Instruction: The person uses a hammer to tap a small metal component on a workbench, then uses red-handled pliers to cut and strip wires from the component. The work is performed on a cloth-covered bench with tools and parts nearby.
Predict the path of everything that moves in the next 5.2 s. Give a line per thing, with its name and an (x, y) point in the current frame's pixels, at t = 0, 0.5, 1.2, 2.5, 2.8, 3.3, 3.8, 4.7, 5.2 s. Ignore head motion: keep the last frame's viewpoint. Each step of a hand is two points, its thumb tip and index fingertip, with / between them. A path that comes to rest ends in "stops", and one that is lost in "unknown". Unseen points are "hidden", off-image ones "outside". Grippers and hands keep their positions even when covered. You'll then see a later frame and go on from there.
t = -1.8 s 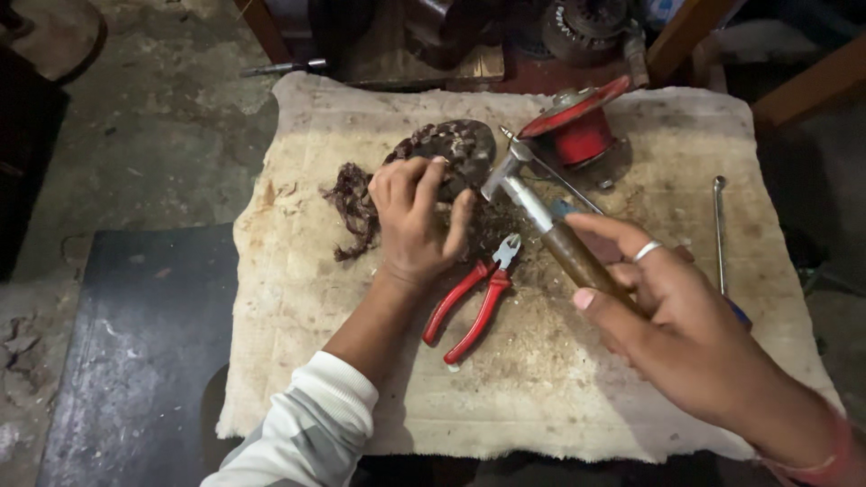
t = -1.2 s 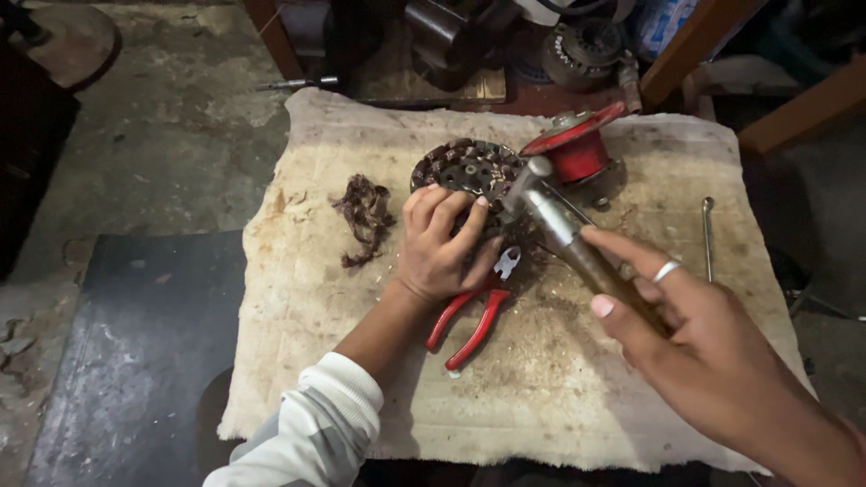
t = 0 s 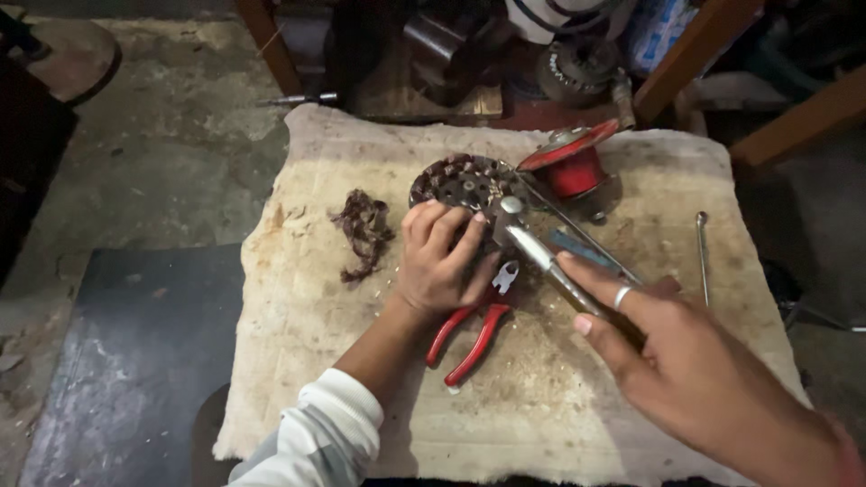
hammer with wooden handle: (568, 284) (606, 244) (583, 284) (581, 278) (598, 267) (586, 290) (587, 300) (582, 287) (615, 256)
left hand: (494, 256)/(483, 217) (498, 255)/(487, 217) (502, 264)/(492, 224) (507, 254)/(491, 219) (507, 254)/(493, 219) (509, 264)/(500, 227) (499, 254)/(489, 216) (510, 251)/(493, 219) (500, 244)/(486, 215)
right hand: (579, 332)/(572, 268) (609, 303)/(600, 229) (601, 325)/(590, 261) (596, 338)/(587, 262) (619, 335)/(612, 269) (597, 336)/(595, 278) (616, 343)/(608, 299) (594, 343)/(597, 266) (605, 325)/(618, 243)

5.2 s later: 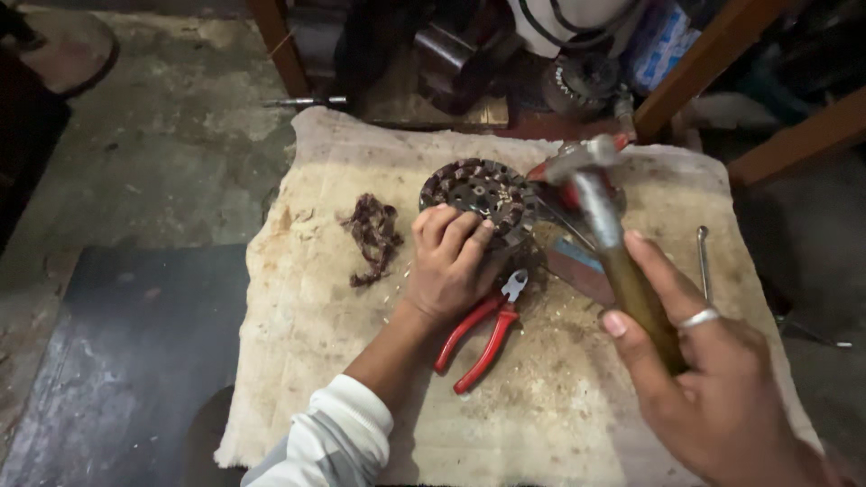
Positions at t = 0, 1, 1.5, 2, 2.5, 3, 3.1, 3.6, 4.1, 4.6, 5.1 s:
hammer with wooden handle: (620, 268) (579, 298) (613, 283) (615, 323) (614, 333) stops
round motor stator with copper windings: (476, 203) (477, 203) (479, 205) (461, 198) (433, 192) (431, 194) (431, 192) (463, 221) (455, 210) (456, 191) (458, 214)
left hand: (502, 253)/(490, 223) (501, 253)/(488, 225) (501, 259)/(492, 228) (492, 242)/(470, 205) (448, 223)/(418, 181) (443, 210)/(420, 179) (440, 210)/(421, 178) (450, 236)/(484, 202) (458, 176)/(425, 146) (450, 173)/(461, 121) (457, 163)/(457, 138)
right hand: (608, 336)/(621, 254) (585, 341)/(586, 265) (597, 332)/(611, 265) (620, 369)/(632, 318) (524, 328)/(534, 304) (466, 315)/(471, 306) (464, 312)/(469, 305) (463, 306)/(466, 298) (459, 310)/(465, 296) (454, 312)/(460, 300) (441, 332)/(463, 313)

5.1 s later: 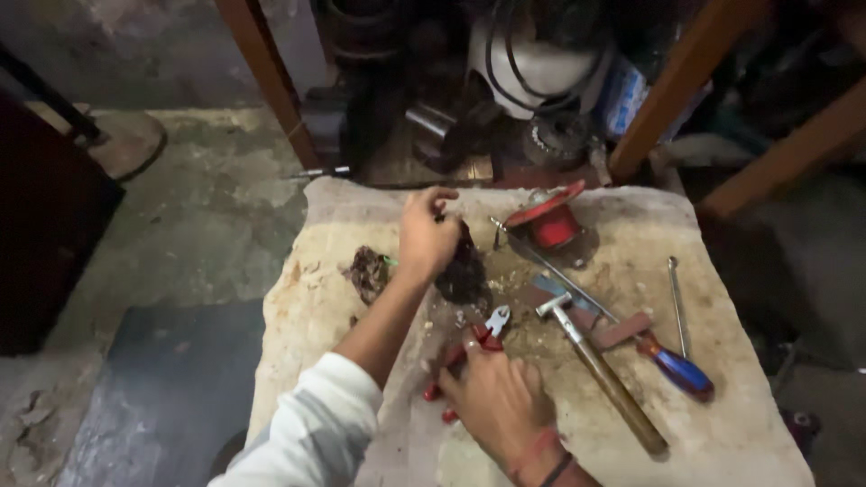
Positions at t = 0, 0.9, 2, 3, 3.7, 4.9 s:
red-handled cutting pliers: (480, 341) (488, 349) (490, 325) (488, 332) (483, 332) (475, 335)
left hand: (453, 214)/(452, 192) (448, 204)/(451, 204) (438, 204)/(444, 202) (442, 207)/(448, 204) (445, 212)/(450, 209) (437, 207)/(443, 203)
right hand: (443, 372)/(465, 353) (464, 379)/(475, 324) (541, 381)/(478, 325) (530, 395)/(479, 368) (525, 394)/(474, 338) (464, 337)/(462, 379)

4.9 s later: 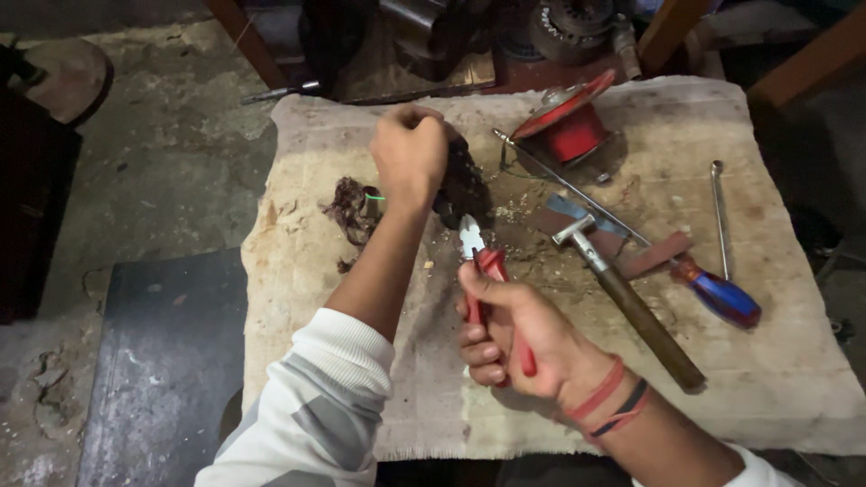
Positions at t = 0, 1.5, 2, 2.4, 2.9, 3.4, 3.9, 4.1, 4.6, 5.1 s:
right hand: (472, 270)/(472, 314) (535, 315)/(476, 318) (536, 311)/(480, 314) (512, 310)/(488, 315) (501, 322)/(470, 302) (525, 320)/(474, 305) (470, 295)/(489, 315) (466, 305)/(483, 317) (504, 330)/(464, 303) (528, 316)/(474, 303)

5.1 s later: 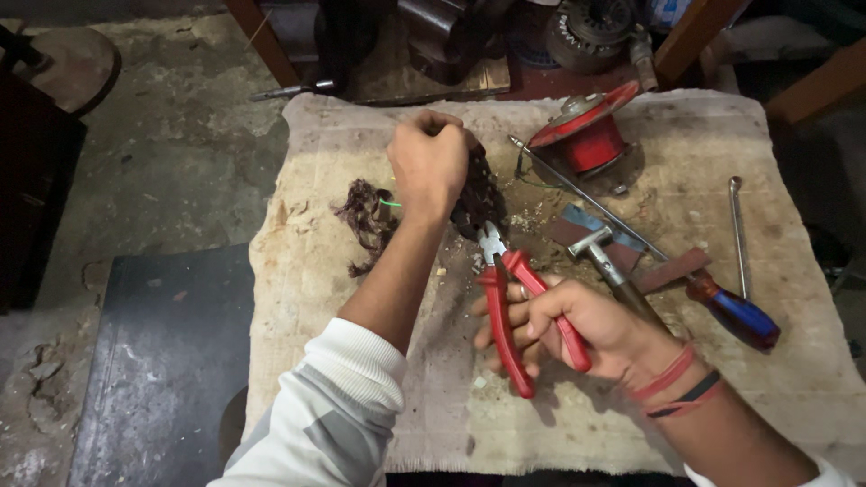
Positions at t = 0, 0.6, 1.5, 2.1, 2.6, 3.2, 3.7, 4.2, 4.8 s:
right hand: (537, 327)/(481, 311) (487, 296)/(492, 321) (490, 316)/(465, 325) (472, 322)/(477, 325) (510, 332)/(465, 311) (510, 328)/(475, 322) (528, 343)/(471, 318) (477, 316)/(484, 321) (509, 341)/(468, 316)

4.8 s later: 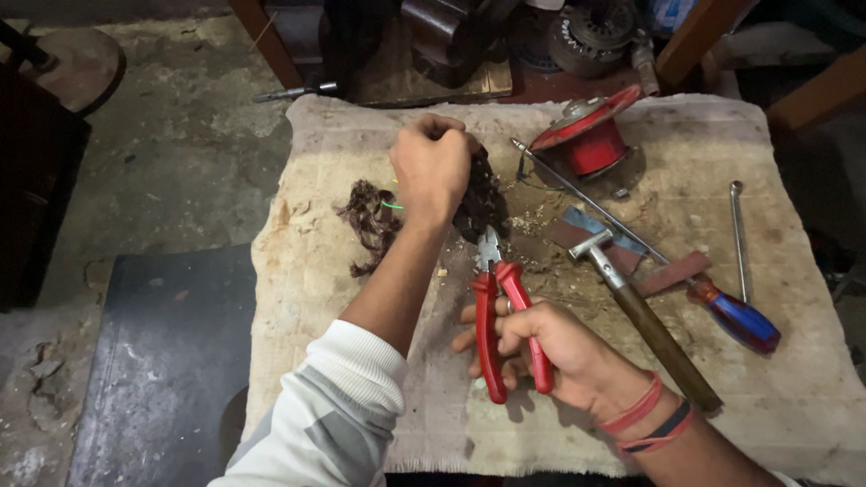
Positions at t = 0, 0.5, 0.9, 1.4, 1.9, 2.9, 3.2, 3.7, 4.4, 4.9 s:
red-handled cutting pliers: (499, 289) (502, 291) (504, 288) (508, 287) (500, 290) (490, 299) (498, 294) (527, 289) (500, 298) (490, 300)
right hand: (509, 343)/(468, 318) (516, 349)/(470, 324) (519, 342)/(471, 324) (522, 332)/(484, 325) (480, 308)/(485, 331) (495, 342)/(466, 321) (516, 350)/(472, 326) (556, 330)/(504, 325) (512, 349)/(473, 328) (462, 315)/(473, 333)

